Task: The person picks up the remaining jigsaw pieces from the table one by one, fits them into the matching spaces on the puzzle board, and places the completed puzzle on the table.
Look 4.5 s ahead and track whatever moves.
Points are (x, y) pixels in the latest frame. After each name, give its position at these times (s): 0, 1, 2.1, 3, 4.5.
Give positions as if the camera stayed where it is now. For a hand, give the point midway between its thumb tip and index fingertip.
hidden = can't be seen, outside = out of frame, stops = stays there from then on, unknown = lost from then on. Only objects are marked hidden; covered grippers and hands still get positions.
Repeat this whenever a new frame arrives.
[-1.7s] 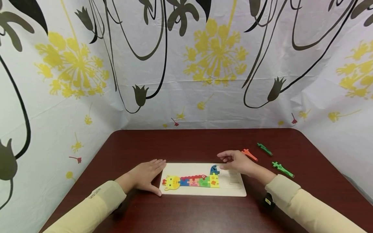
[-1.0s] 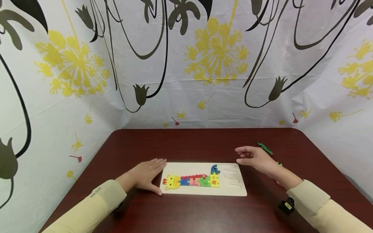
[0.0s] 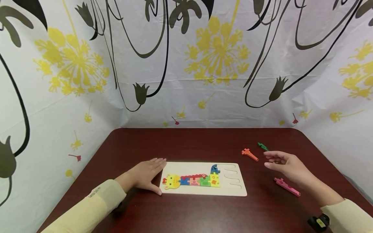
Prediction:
pink giraffe leg puzzle piece: (287, 186) (287, 186) (287, 187) (287, 187) (282, 177)
right hand: (268, 159) (298, 177) (295, 191) (292, 191) (289, 181)

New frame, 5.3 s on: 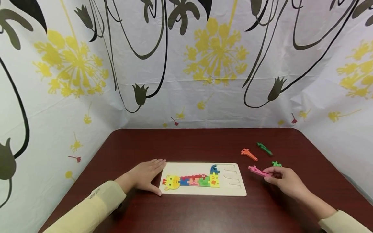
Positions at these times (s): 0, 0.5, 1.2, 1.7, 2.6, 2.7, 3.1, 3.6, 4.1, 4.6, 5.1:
pink giraffe leg puzzle piece: (260, 172) (248, 174) (237, 178) (232, 181) (230, 184) stops
right hand: (267, 176) (255, 177) (244, 181) (239, 184) (236, 186) stops

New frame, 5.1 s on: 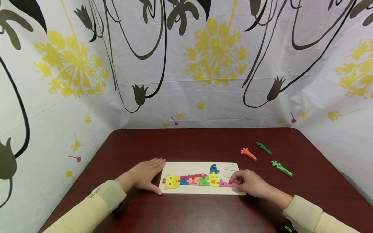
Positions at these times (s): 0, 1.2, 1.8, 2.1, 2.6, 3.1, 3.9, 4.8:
right hand: (235, 187) (249, 173) (266, 165) (277, 162) (287, 162) (290, 166) (288, 170) (288, 171)

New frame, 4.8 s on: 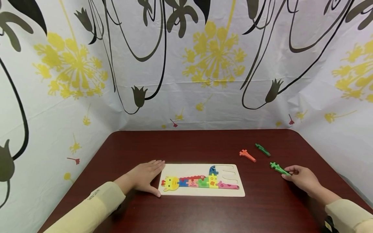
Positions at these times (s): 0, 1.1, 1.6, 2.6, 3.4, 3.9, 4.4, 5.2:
light green giraffe leg puzzle piece: (280, 170) (281, 168) (280, 165) (269, 158) (260, 160) (251, 161) (243, 163) (234, 169)
right hand: (287, 172) (287, 171) (287, 168) (275, 162) (265, 162) (257, 164) (250, 166) (240, 171)

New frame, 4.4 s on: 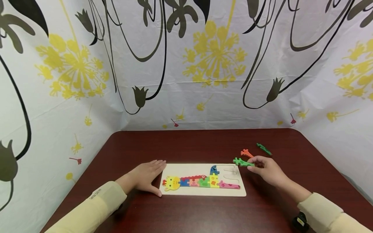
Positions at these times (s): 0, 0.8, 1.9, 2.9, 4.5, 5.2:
light green giraffe leg puzzle piece: (244, 163) (234, 168) (228, 176) (227, 178) stops
right hand: (251, 166) (241, 171) (234, 177) (233, 179) (234, 181) (234, 182)

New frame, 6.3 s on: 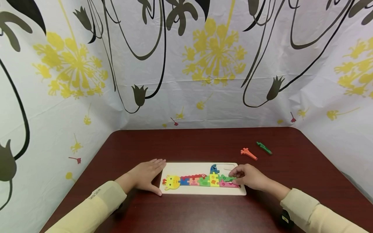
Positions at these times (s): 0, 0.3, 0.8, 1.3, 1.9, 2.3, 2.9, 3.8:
right hand: (234, 180) (234, 178) (236, 171) (243, 160) (255, 150) (258, 150) (258, 154) (256, 156)

